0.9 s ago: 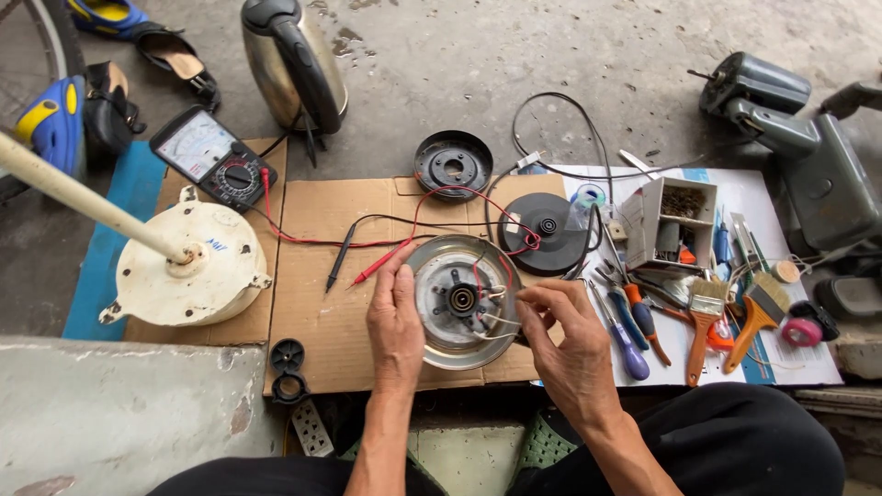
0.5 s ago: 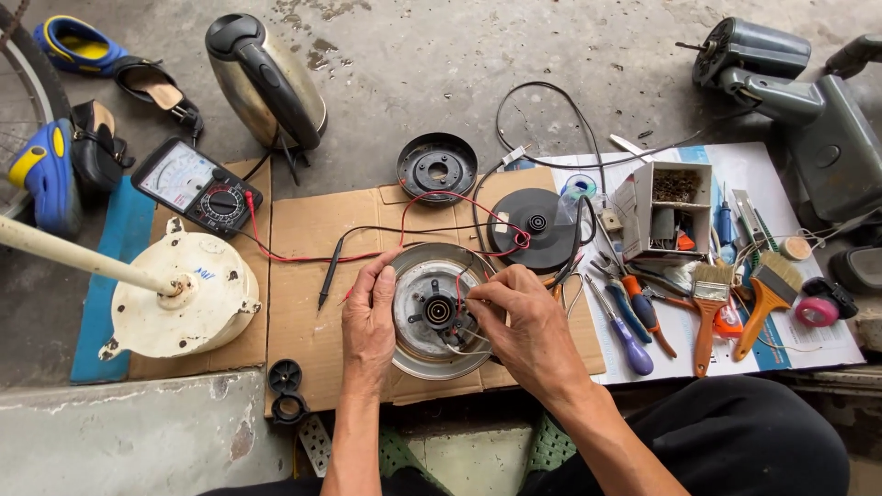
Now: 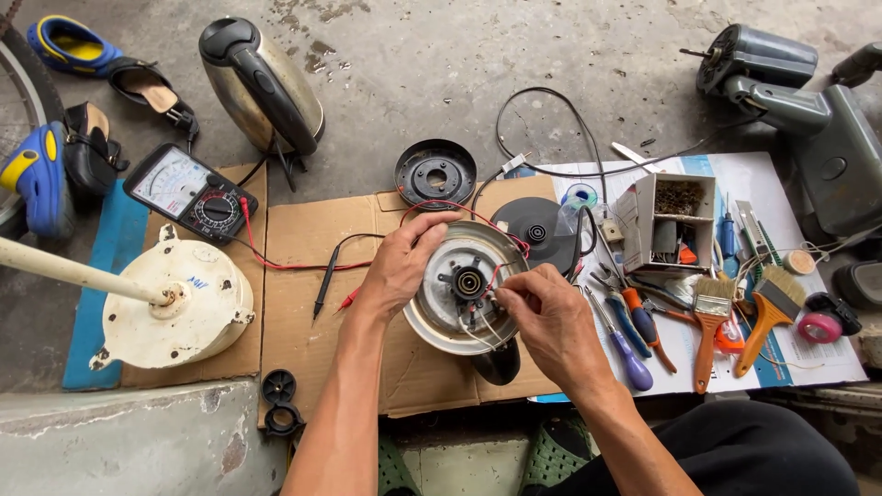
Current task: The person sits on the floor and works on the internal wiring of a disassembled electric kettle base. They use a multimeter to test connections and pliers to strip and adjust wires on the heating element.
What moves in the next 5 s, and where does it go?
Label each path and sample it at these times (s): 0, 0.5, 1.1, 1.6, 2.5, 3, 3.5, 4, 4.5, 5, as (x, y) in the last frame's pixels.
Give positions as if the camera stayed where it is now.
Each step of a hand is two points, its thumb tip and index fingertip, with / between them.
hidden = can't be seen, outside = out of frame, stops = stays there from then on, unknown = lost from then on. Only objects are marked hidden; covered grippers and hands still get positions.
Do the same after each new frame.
steel electric kettle with exposed bottom wiring: (467, 292) (470, 290) (471, 290) (468, 298) (440, 327) (441, 350) (471, 374) (481, 369) (477, 372) (482, 365)
left hand: (445, 227)/(462, 214) (453, 222)/(471, 211) (453, 223)/(471, 211) (442, 235)/(459, 227) (378, 289)/(389, 268) (372, 328)/(380, 301) (412, 375)/(410, 338) (443, 371)/(442, 333) (456, 361)/(456, 323) (442, 356)/(441, 320)
right hand: (499, 295)/(501, 296) (508, 292)/(509, 297) (509, 293)/(512, 301) (564, 332)/(557, 322) (514, 363)/(509, 345) (521, 373)/(514, 343) (543, 386)/(544, 352) (560, 379)/(565, 377) (582, 358)/(579, 370) (603, 335)/(591, 347)

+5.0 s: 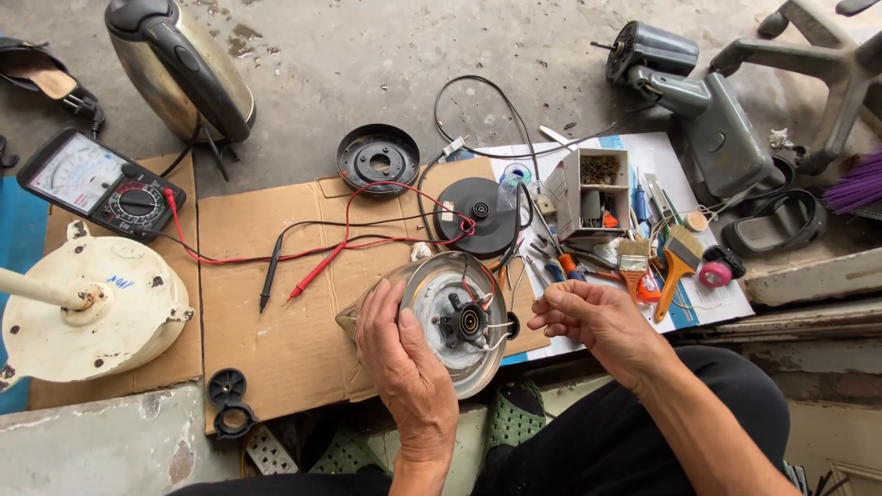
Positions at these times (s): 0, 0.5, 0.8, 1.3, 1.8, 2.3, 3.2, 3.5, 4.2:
steel electric kettle with exposed bottom wiring: (444, 324) (429, 310) (427, 312) (459, 306) (482, 288) (457, 295) (384, 337) (370, 349) (382, 316)
left hand: (404, 319)/(400, 286) (384, 309)/(381, 279) (375, 308)/(374, 280) (420, 303)/(401, 266) (451, 271)/(428, 241) (407, 278)/(390, 247) (315, 333)/(315, 313) (285, 369)/(294, 342) (373, 345)/(377, 314)
right hand: (547, 291)/(538, 304) outside (587, 72)/(576, 9) (626, 257)/(617, 202) (553, 328)/(539, 301) (521, 326)/(509, 295) (525, 306)/(514, 289) (479, 285)/(461, 324) (390, 297)/(372, 260)

